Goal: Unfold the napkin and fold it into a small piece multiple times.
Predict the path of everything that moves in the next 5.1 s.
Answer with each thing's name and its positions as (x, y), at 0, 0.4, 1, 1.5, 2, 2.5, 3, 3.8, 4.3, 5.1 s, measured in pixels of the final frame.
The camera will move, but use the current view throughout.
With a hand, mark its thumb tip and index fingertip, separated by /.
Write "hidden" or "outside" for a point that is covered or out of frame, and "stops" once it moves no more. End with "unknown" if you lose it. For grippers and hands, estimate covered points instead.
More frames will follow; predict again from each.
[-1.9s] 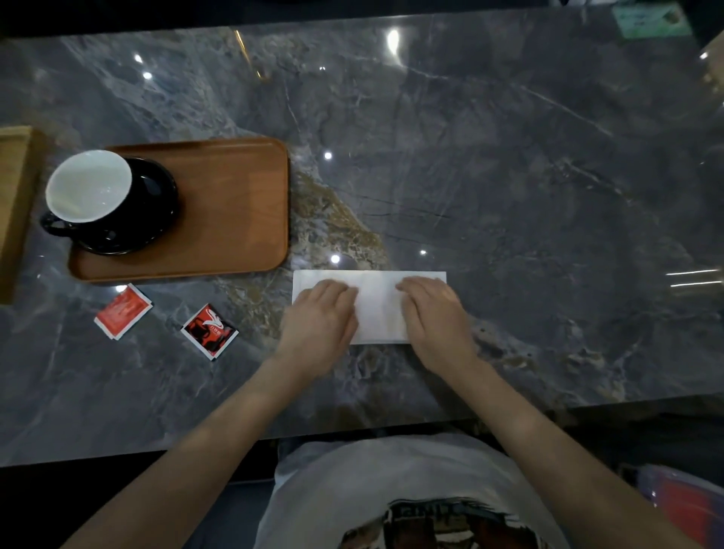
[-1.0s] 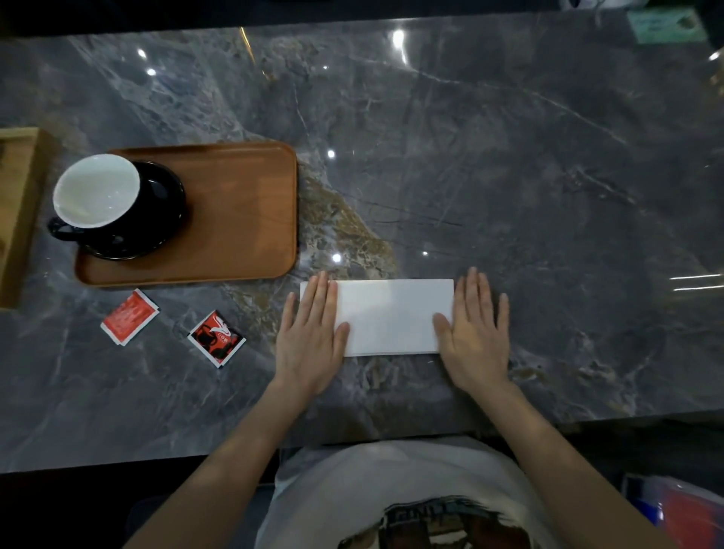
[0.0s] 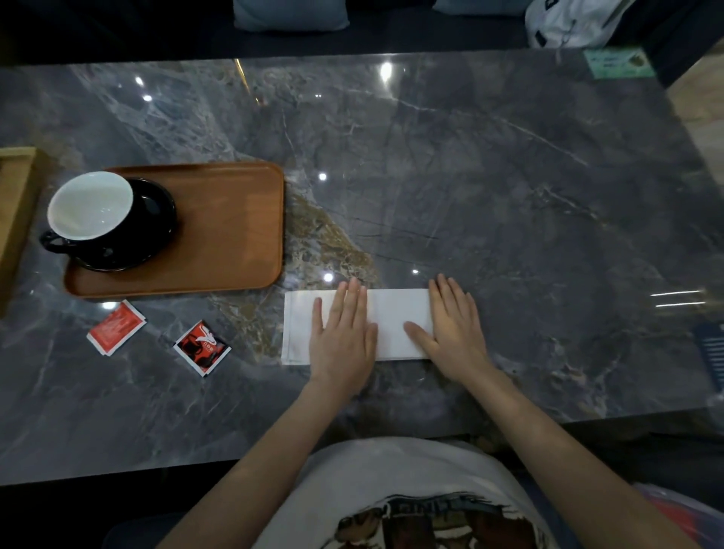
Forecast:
white paper napkin: (364, 326) (363, 325) (349, 324) (310, 326) (319, 328) (321, 327) (325, 324) (329, 326) (320, 322) (230, 219)
left hand: (367, 321)/(354, 293) (373, 324)/(353, 295) (370, 316)/(356, 286) (284, 337)/(283, 327) (270, 341)/(287, 323) (293, 335)/(284, 293) (312, 326)/(301, 286) (305, 325)/(298, 288) (304, 320)/(288, 285) (197, 205)/(205, 201)
right hand: (407, 316)/(434, 277) (419, 294)/(429, 278) (391, 294)/(394, 281) (305, 295)/(318, 271) (302, 301)/(288, 303) (294, 290)/(284, 277) (272, 300)/(280, 268) (339, 327)/(359, 290) (333, 303)/(344, 276) (234, 195)/(249, 187)

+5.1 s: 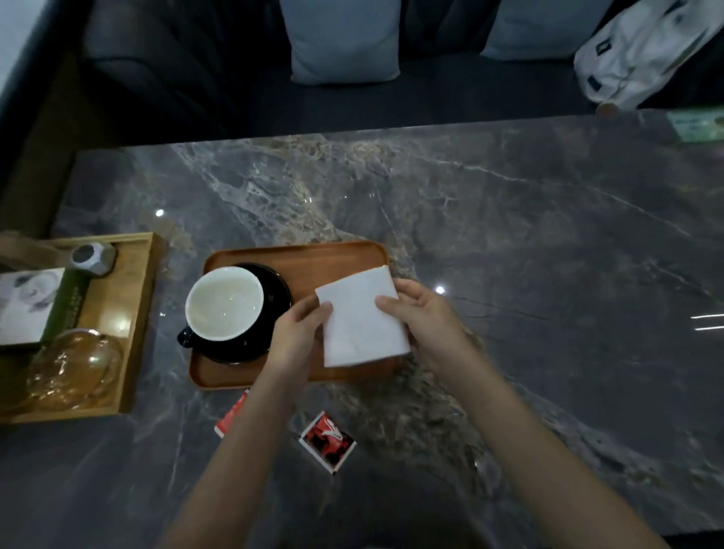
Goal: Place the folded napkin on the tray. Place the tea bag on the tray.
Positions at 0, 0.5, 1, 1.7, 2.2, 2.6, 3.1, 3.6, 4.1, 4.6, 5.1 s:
white paper napkin: (362, 317) (348, 275) stops
red tea bag packet: (231, 417) (231, 417) (231, 417) (231, 417) (249, 413) (250, 409) (264, 408) (275, 402) (360, 360) (370, 349) (366, 354)
red and black tea bag packet: (328, 441) (328, 441) (328, 441) (328, 441) (322, 441) (321, 439) (351, 359) (360, 358) (344, 375) hidden hidden
left hand: (332, 306)/(333, 296) (317, 252)/(311, 250) (317, 255)/(310, 250) (289, 286)/(295, 280) (253, 429)/(234, 401) (245, 435)/(225, 409) (258, 419)/(256, 394) (266, 406)/(274, 384) (354, 372)/(362, 355) (343, 352)/(351, 349) (340, 347)/(342, 349)
right hand: (375, 300)/(379, 284) (372, 255)/(373, 264) (371, 254)/(380, 255) (337, 313)/(335, 300) (317, 439)/(337, 400) (323, 441)/(327, 416) (359, 353)/(356, 341) (358, 341)/(357, 329) (355, 350)/(341, 358) (387, 349)/(390, 344) (386, 347)/(387, 348)

